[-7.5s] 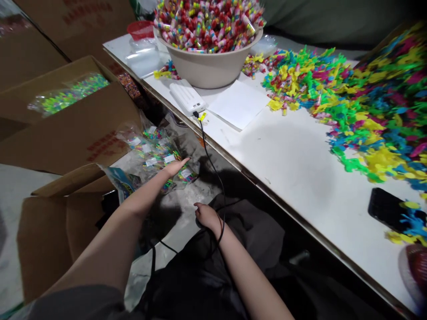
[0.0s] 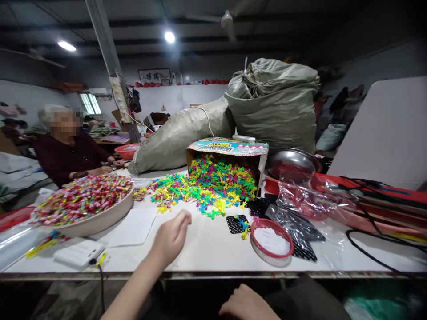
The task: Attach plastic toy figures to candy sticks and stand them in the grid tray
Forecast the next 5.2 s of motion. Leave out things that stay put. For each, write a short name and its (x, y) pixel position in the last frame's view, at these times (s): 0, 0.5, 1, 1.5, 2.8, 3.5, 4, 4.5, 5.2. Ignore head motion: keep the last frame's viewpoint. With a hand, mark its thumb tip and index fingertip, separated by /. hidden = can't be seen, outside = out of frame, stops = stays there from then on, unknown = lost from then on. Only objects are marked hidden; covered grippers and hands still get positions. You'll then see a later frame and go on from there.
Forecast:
red candy stick with yellow tip: hidden hidden hidden (193, 203) (226, 215) (232, 206) (231, 203) (230, 206) (229, 208)
right hand: (223, 318)/outside (202, 222)/(195, 224) (190, 201)/(189, 202) (200, 202)/(200, 201) (221, 221)/(220, 224) (233, 201)/(228, 208) (229, 203)/(229, 203) (228, 206)/(227, 205) (226, 207)/(226, 209)

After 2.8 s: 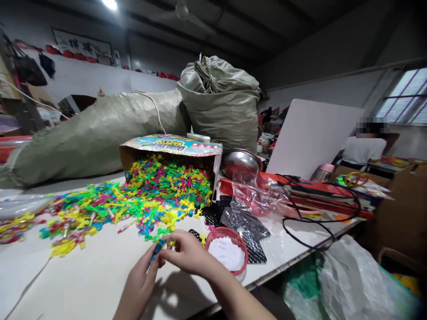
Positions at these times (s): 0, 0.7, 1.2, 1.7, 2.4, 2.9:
blue plastic toy figure: (157, 251) (147, 250) (152, 252) (153, 249) (155, 248) (153, 252)
red candy stick with yellow tip: (170, 243) (179, 227) (178, 224) (175, 228) (174, 231) (173, 234)
left hand: (158, 259)/(160, 247) (155, 246)/(158, 245) (164, 249)/(166, 245) (160, 249)/(165, 246) (158, 255)/(160, 242) (156, 259)/(159, 245)
right hand: (160, 256)/(159, 260) (180, 220)/(174, 229) (174, 225)/(175, 223) (172, 229)/(172, 226) (168, 232)/(171, 232) (166, 237)/(168, 238)

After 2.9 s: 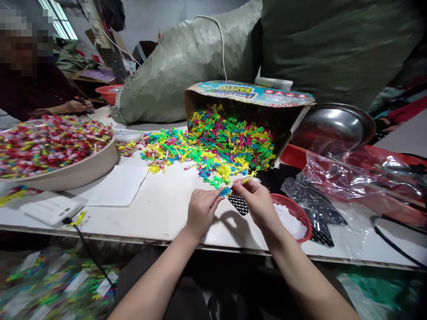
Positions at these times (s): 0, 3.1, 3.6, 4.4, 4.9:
blue plastic toy figure: (224, 192) (201, 198) stops
red candy stick with yellow tip: (241, 183) hidden hidden (220, 207) (220, 207)
red candy stick with yellow tip: (189, 166) (194, 165) (242, 176) (277, 181) (256, 175)
left hand: (223, 198)/(225, 189) (196, 168)/(200, 166) (239, 178)/(236, 173) (223, 177)/(221, 164) (207, 159)/(217, 155)

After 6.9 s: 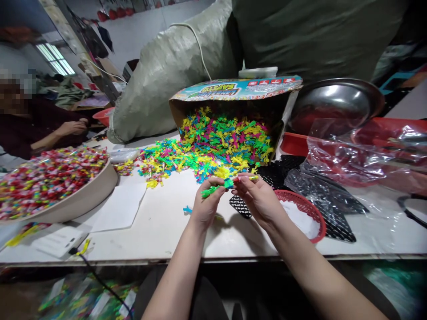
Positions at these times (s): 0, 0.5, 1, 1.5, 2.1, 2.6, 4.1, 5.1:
green plastic toy figure: (217, 188) (217, 189) (217, 193) (217, 194) (219, 195) (201, 197) (185, 229) (185, 229)
red candy stick with yellow tip: (245, 180) (244, 180) (249, 182) (248, 184) (248, 185) (233, 194) (208, 218) (212, 218)
left hand: (224, 188)/(222, 183) (224, 189)/(222, 185) (227, 193)/(226, 190) (227, 194)/(229, 191) (228, 195)/(229, 191) (209, 198)/(208, 193) unknown
right hand: (241, 176)/(240, 176) (241, 176)/(239, 179) (241, 177)/(243, 183) (239, 179)/(240, 186) (239, 180)/(240, 186) (224, 193)/(224, 197) (204, 223)/(201, 220) (210, 222)/(208, 221)

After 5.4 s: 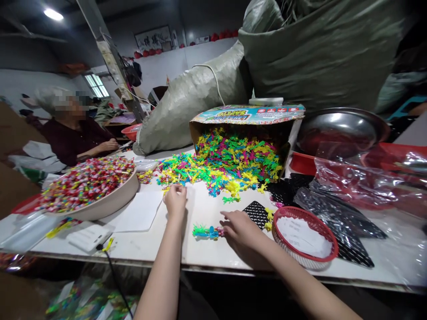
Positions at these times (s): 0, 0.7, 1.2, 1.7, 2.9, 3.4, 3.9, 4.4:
red candy stick with yellow tip: (179, 180) (257, 201) (255, 202) (255, 201) (259, 189) (258, 192) (259, 192) (259, 195)
blue plastic toy figure: hidden (215, 191) (215, 191) (211, 191) (237, 195) (236, 197) (236, 198) (240, 204)
left hand: (185, 189)/(185, 189) (220, 203)/(219, 197) (221, 202)/(219, 202) (216, 205)/(213, 203) (240, 199)/(239, 194) (240, 201)/(239, 196) (241, 201)/(242, 196) (245, 206)/(245, 215)
right hand: (224, 226)/(220, 215) (252, 200)/(245, 195) (250, 202)/(242, 197) (247, 202)/(241, 197) (257, 188)/(255, 186) (253, 191)/(253, 189) (253, 192)/(253, 190) (253, 198)/(252, 194)

